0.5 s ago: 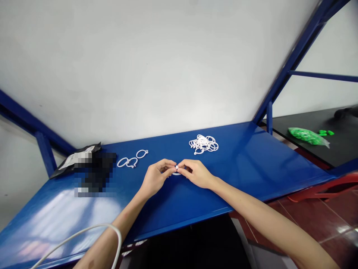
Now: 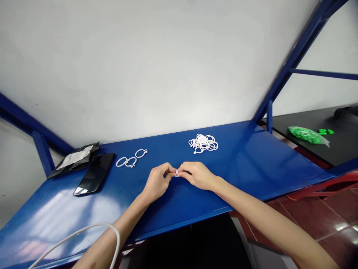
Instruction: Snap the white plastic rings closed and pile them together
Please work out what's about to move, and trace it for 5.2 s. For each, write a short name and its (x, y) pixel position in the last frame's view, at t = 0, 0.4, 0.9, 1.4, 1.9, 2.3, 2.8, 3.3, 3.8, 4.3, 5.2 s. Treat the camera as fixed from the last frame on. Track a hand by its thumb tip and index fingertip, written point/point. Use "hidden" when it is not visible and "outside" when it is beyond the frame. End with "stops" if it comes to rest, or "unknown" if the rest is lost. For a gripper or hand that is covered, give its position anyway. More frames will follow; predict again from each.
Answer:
white plastic ring: (176, 173) (177, 171) (202, 139) (204, 146) (206, 157) stops
white plastic ring: (140, 153) (140, 153) (141, 153) (165, 159) (175, 166) (176, 168) (176, 169) (177, 173) (202, 139) hidden hidden
white plastic ring: (131, 161) (131, 161) (131, 161) (131, 161) (131, 161) (131, 161) (131, 161) (131, 161) (143, 162) (155, 162) (177, 167)
white plastic ring: (121, 161) (121, 161) (121, 161) (121, 161) (121, 161) (121, 161) (121, 161) (121, 161) (118, 163) (130, 162) (131, 162)
left hand: (173, 172)/(174, 175) (175, 170)/(176, 172) (148, 156)/(147, 151) (166, 162)/(165, 164) (177, 167)/(172, 168) (178, 167)/(174, 169) (174, 168)/(175, 170) (172, 171)/(175, 178) (146, 157)/(140, 152) (160, 163)/(160, 155) (176, 167)/(175, 166)
right hand: (178, 173)/(177, 176) (178, 171)/(176, 173) (202, 142)/(199, 141) (193, 150)/(190, 148) (180, 168)/(178, 164) (178, 169)/(177, 167) (178, 169)/(176, 170) (178, 174)/(179, 177) (200, 143)/(198, 142) (203, 146)/(207, 144) (178, 167)/(178, 166)

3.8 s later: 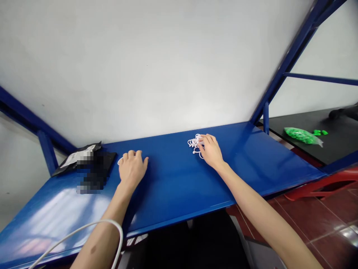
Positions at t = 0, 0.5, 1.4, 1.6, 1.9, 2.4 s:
white plastic ring: (144, 161) (155, 161) (176, 165) (175, 166) (175, 168) (177, 162)
white plastic ring: (120, 161) (132, 161) stops
left hand: (146, 157)/(141, 152) (160, 162)/(160, 155) (176, 166)/(175, 165) (175, 165)/(174, 165) (176, 169)/(175, 170) (174, 164)/(176, 163)
right hand: (199, 143)/(197, 142) (202, 146)/(205, 144) (177, 166)/(178, 165) (177, 166)/(177, 166) (177, 169)/(176, 170) (179, 164)/(178, 165)

